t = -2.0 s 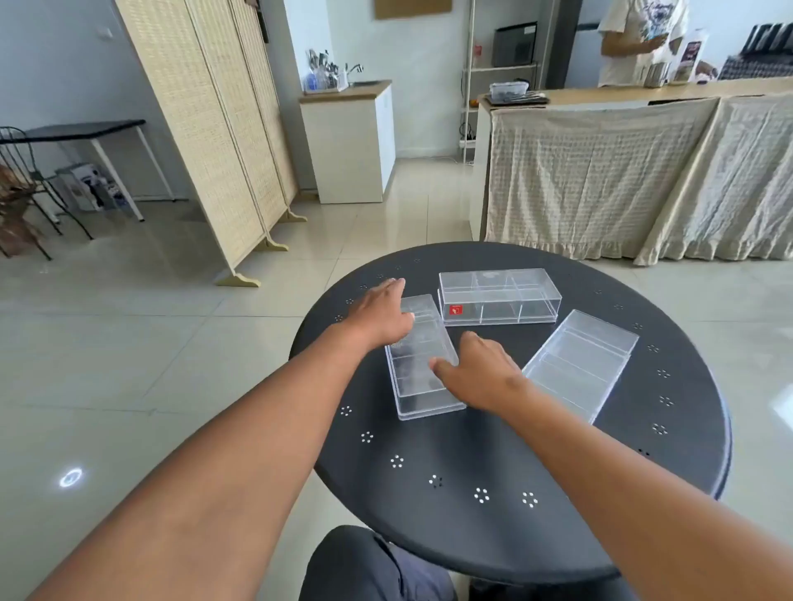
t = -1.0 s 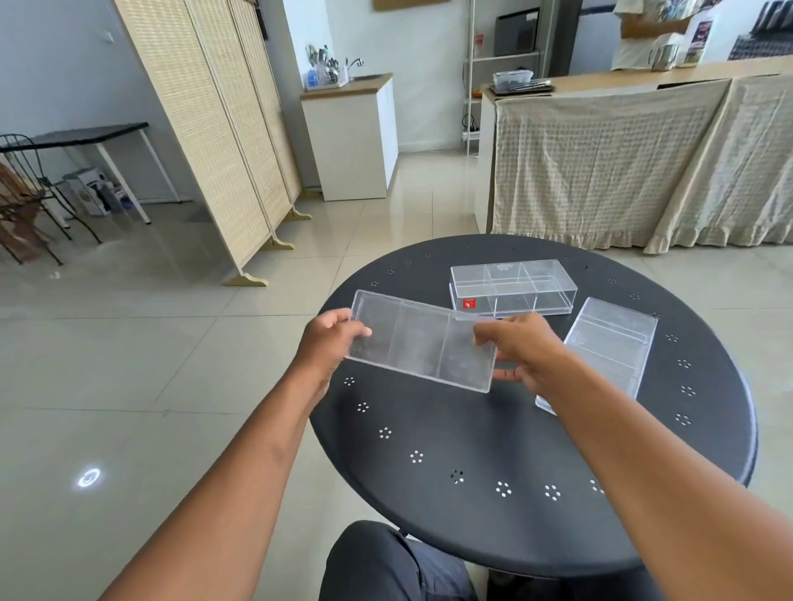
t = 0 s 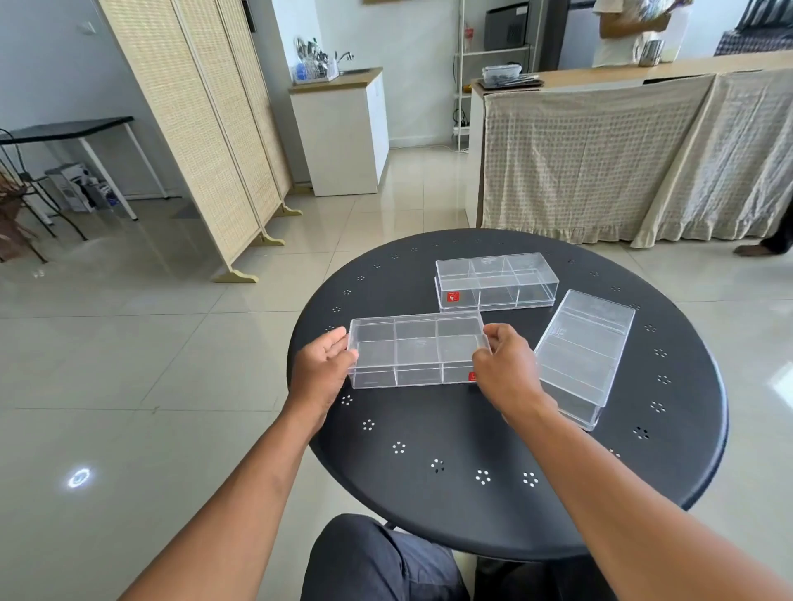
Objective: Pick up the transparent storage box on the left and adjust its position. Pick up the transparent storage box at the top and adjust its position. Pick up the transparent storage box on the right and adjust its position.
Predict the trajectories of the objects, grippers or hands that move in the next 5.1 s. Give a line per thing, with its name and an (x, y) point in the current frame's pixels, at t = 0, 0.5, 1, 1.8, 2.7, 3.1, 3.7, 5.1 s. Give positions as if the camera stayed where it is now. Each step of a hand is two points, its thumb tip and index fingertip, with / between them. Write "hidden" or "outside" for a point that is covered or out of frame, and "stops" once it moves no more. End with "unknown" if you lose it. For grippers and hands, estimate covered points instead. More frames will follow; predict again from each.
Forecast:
transparent storage box: (496, 281) (496, 281) (495, 281) (481, 235) (460, 274) stops
transparent storage box: (581, 356) (581, 356) (581, 356) (581, 356) (581, 356) (581, 356) (606, 369) (616, 317)
left hand: (353, 356)/(341, 335) (400, 268)/(399, 269) (445, 278)/(437, 287) (433, 241)/(420, 226) (409, 277)/(409, 266) (450, 272)/(457, 276) (568, 388)/(544, 409) (552, 308)/(548, 307)
right hand: (482, 356)/(477, 337) (554, 245)/(560, 250) (539, 268)/(552, 263) (525, 221)/(528, 214) (513, 274)/(507, 269) (562, 267)/(570, 271) (644, 335)/(655, 344) (699, 298)/(702, 304)

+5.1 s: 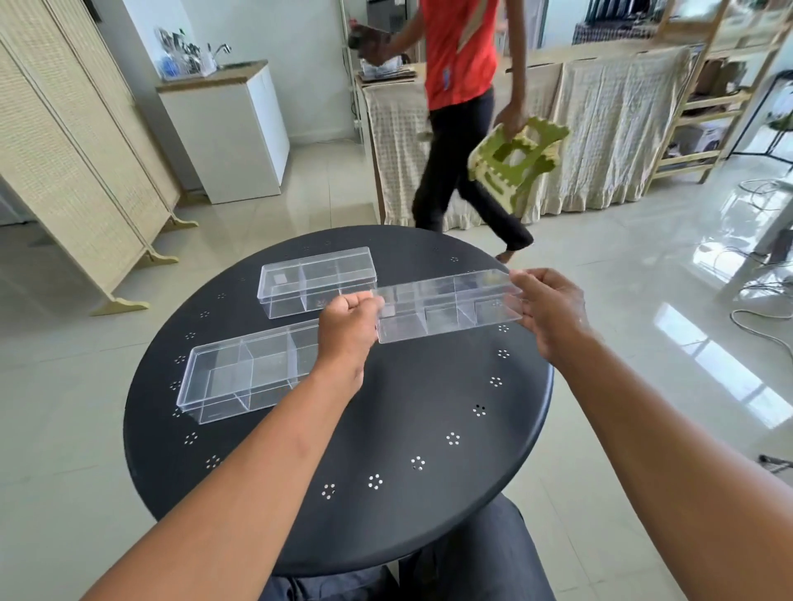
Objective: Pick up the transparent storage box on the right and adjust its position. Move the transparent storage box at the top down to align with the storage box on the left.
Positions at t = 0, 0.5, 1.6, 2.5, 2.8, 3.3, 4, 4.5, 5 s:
transparent storage box: (255, 371) (255, 371) (255, 371) (255, 371) (255, 371) (255, 371) (246, 332) (253, 303) (253, 302)
transparent storage box: (317, 280) (317, 280) (317, 280) (265, 269) (259, 268) stops
transparent storage box: (446, 305) (443, 329) stops
left hand: (384, 306)/(380, 305) (379, 349)/(386, 331) (245, 287)/(248, 291) (206, 273)/(208, 277) (197, 262)/(200, 277) (168, 352)/(172, 361) (159, 347)/(173, 357) (185, 311)/(195, 319) (186, 311)/(197, 318)
right hand: (510, 277)/(514, 283) (508, 321)/(500, 313) (372, 258)/(375, 261) (309, 253)/(313, 255) (305, 244)/(312, 259) (320, 290)/(324, 303) (321, 315)/(324, 326) (316, 282)/(314, 290) (309, 282)/(313, 290)

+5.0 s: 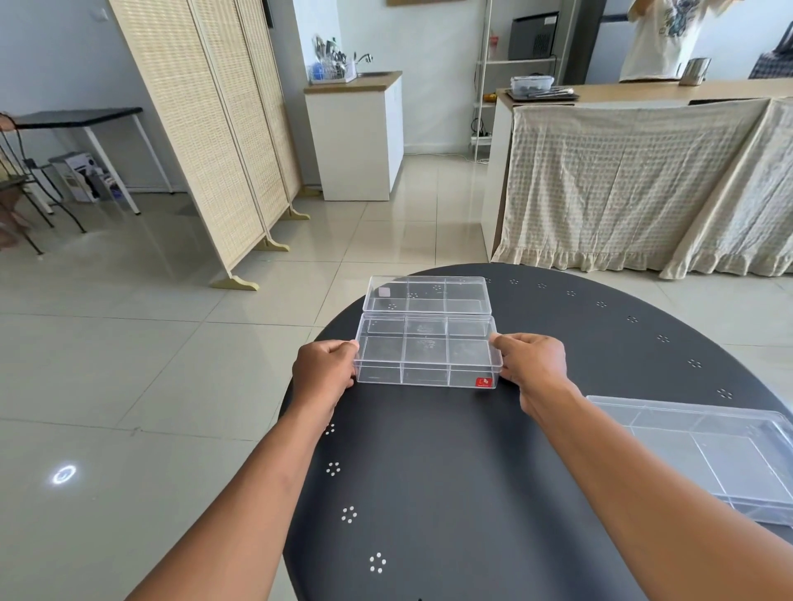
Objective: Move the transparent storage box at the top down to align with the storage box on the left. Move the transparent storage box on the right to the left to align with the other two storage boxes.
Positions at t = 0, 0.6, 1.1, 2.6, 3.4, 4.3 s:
transparent storage box: (700, 456) (700, 456) (700, 456) (429, 404) stops
left hand: (354, 344)/(363, 355) (348, 342)/(357, 356) (479, 385)/(483, 406) (326, 412)/(337, 430) (341, 405)/(344, 412) (334, 397)/(339, 413)
right hand: (489, 335)/(490, 346) (490, 328)/(490, 345) (701, 328)/(700, 351) (537, 392)/(526, 420) (513, 399)/(508, 425) (520, 388)/(518, 420)

